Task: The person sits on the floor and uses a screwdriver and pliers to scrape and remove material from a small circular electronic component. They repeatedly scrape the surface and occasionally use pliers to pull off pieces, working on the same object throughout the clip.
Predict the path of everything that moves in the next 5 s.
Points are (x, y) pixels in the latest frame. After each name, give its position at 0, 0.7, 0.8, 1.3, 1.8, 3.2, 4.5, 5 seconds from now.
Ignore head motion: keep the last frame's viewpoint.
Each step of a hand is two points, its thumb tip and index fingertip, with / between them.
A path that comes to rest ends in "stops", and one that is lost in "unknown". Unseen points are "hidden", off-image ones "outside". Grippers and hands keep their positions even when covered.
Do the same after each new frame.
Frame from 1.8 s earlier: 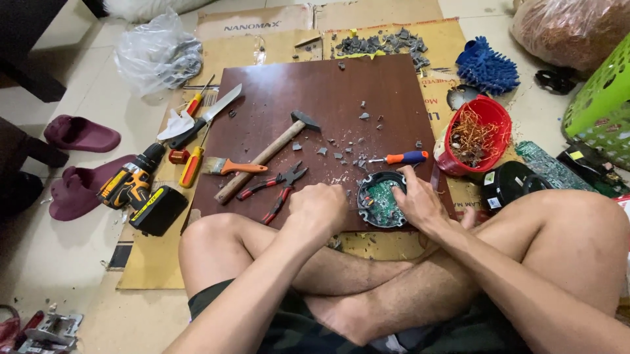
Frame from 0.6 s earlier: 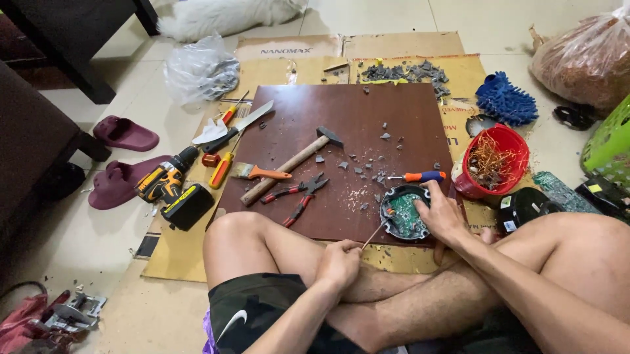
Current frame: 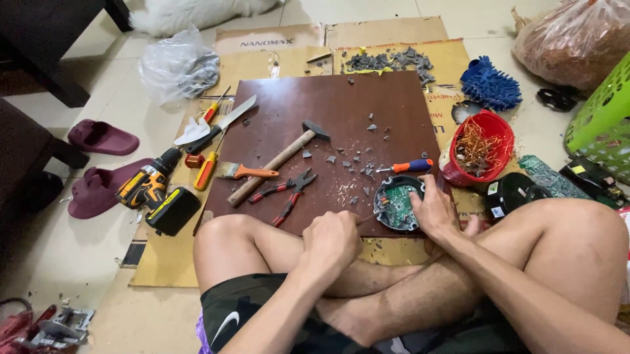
round black housing with green circuit board: (400, 204) (404, 200) (404, 200) (403, 197) (399, 201) (393, 169) (397, 196) (390, 193)
long screwdriver with dark blue handle: (360, 222) (386, 185) (386, 188) (374, 204) (356, 199) (288, 187) (307, 193) (332, 185)
left hand: (348, 232)/(360, 232) (373, 213)/(373, 219) (372, 215)/(373, 222) (364, 231)/(368, 223) (348, 223)/(356, 223) (298, 196)/(301, 195) (318, 206)/(316, 204) (316, 205)/(306, 196)
right hand: (411, 197)/(416, 182) (414, 194)/(420, 181) (415, 193)/(421, 181) (417, 189)/(425, 180) (409, 194)/(414, 180) (399, 170)/(411, 156) (410, 191)/(423, 179) (381, 182)/(398, 161)

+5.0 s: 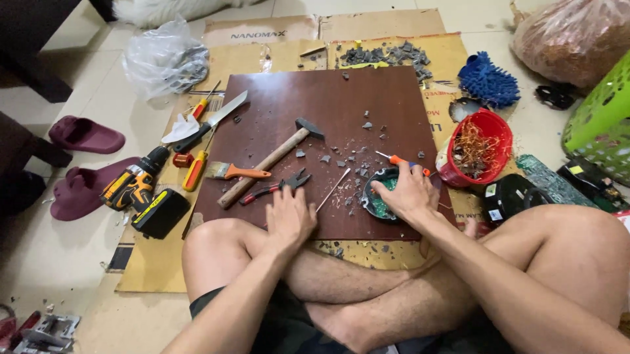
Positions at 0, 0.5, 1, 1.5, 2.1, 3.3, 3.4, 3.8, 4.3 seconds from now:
round black housing with green circuit board: (386, 195) (384, 193) (386, 195) (383, 213) (381, 219) (395, 198) (399, 192) (398, 179) (396, 183)
red and black pliers: (283, 186) (285, 189) (317, 195) (335, 206) (346, 206) (369, 222) (368, 231) (353, 230) (344, 233)
small copper coil: hidden hidden hidden hidden (383, 209) hidden hidden hidden (415, 186)
left hand: (310, 208)/(300, 198) (289, 212)/(271, 195) (315, 198)/(307, 195) (331, 206)/(326, 204) (338, 209)/(335, 201) (366, 200)/(376, 208) (376, 207)/(384, 219) (367, 240)/(361, 246) (362, 235)/(358, 240)
right hand: (376, 184)/(395, 162) (371, 188)/(396, 165) (369, 192)/(401, 168) (397, 207)/(404, 194) (404, 200)/(409, 202) (427, 189)/(423, 187) (420, 185)/(422, 185) (397, 202)/(398, 176) (414, 195)/(410, 186)

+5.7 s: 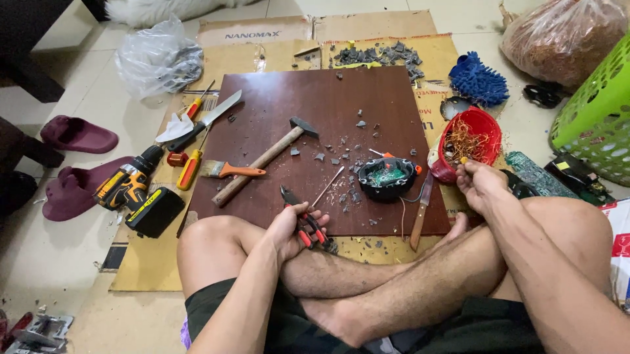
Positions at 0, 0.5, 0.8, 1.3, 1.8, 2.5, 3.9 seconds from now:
round black housing with green circuit board: (386, 179) (386, 179) (387, 181) (384, 195) (388, 201) (389, 215) (388, 216)
long screwdriver with dark blue handle: (319, 198) (319, 198) (319, 198) (312, 205) (307, 200) (300, 195) (381, 183)
red and black pliers: (305, 218) (297, 208) (291, 187) (276, 189) stops
left hand: (303, 202)/(310, 208) (314, 211)/(307, 213) (292, 204)/(281, 189) (303, 225)/(296, 213) (302, 219)/(292, 212) (302, 219)/(292, 212) (276, 196)/(268, 197)
right hand: (472, 164)/(471, 160) (420, 170)/(425, 172) (401, 182)/(417, 185) (401, 184)/(408, 178) (385, 185)/(401, 176) (374, 203)/(398, 192) (397, 201)/(401, 194)

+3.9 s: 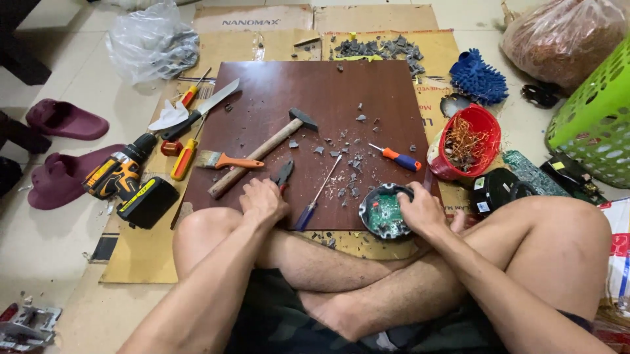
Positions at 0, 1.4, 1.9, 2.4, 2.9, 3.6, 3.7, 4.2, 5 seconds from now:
round black housing with green circuit board: (388, 211) (388, 211) (388, 208) (389, 198) (385, 200) (381, 203) (381, 206) (383, 199) (382, 200)
red and black pliers: (279, 183) (347, 199) (343, 218) (366, 217) (367, 230) (366, 229) (367, 236) (336, 205) (336, 204)
left hand: (274, 187)/(265, 189) (346, 202)/(340, 193) (351, 213)/(341, 217) (374, 204)/(382, 209) (364, 211)/(375, 203) (365, 219)/(376, 213) (373, 230)/(382, 230) (343, 219)/(327, 209) (341, 215)/(328, 204)
right hand: (397, 196)/(401, 189) (401, 192)/(399, 189) (402, 190)/(397, 182) (411, 185)/(406, 178) (409, 189)/(402, 182) (403, 191)/(397, 187) (404, 189)/(399, 187) (395, 188)/(404, 180) (397, 185)/(402, 181)

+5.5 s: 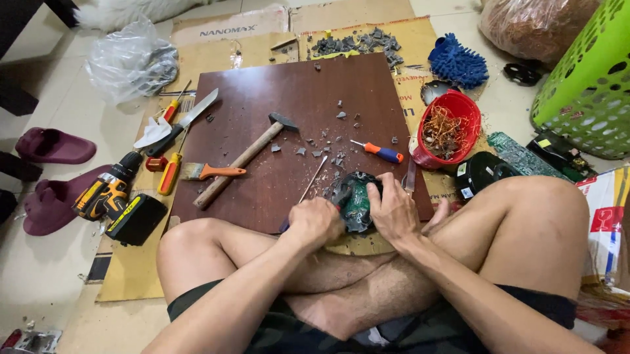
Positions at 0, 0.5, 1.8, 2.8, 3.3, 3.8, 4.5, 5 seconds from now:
round black housing with green circuit board: (357, 202) (363, 195) (366, 165) (360, 167) (361, 196) stops
long screwdriver with dark blue handle: (305, 192) (305, 192) hidden hidden (286, 214) (292, 231) (304, 215) (322, 215)
red and black pliers: (331, 205) (342, 219) (343, 207) (263, 191) stops
left hand: (329, 216)/(322, 218) (349, 204)/(360, 201) (338, 225)/(333, 213) (293, 204)/(280, 195) (298, 220)/(304, 212) (304, 237)/(314, 230) (311, 228)/(318, 222) (327, 236)/(334, 220)
right hand: (369, 184)/(374, 179) (387, 182)/(387, 182) (391, 162)/(377, 184) (364, 165)/(390, 177) (379, 183)/(374, 163) (373, 182)/(367, 173) (379, 177)/(375, 174) (385, 184)/(381, 180)

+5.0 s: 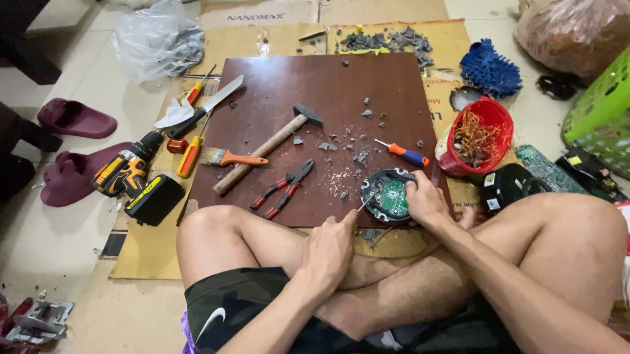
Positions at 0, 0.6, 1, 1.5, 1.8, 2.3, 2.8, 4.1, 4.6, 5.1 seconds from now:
long screwdriver with dark blue handle: (358, 209) (339, 223) (339, 216) (333, 219) (354, 215) (333, 209) (346, 213) (360, 204) (350, 211) (373, 204)
left hand: (348, 230)/(355, 214) (325, 237)/(334, 231) (326, 224)/(336, 227) (324, 221)/(330, 218) (348, 231)/(355, 223) (324, 219)/(330, 220) (335, 222)/(343, 222) (347, 216)/(348, 220) (343, 218)/(346, 223) (368, 227)/(364, 234)
right hand: (411, 184)/(405, 179) (398, 193)/(399, 183) (397, 187)/(395, 171) (402, 184)/(402, 175) (398, 184)/(401, 180) (407, 175)/(406, 179) (406, 176)/(401, 178) (408, 180)/(402, 183) (390, 164)/(396, 172) (403, 172)/(400, 180)

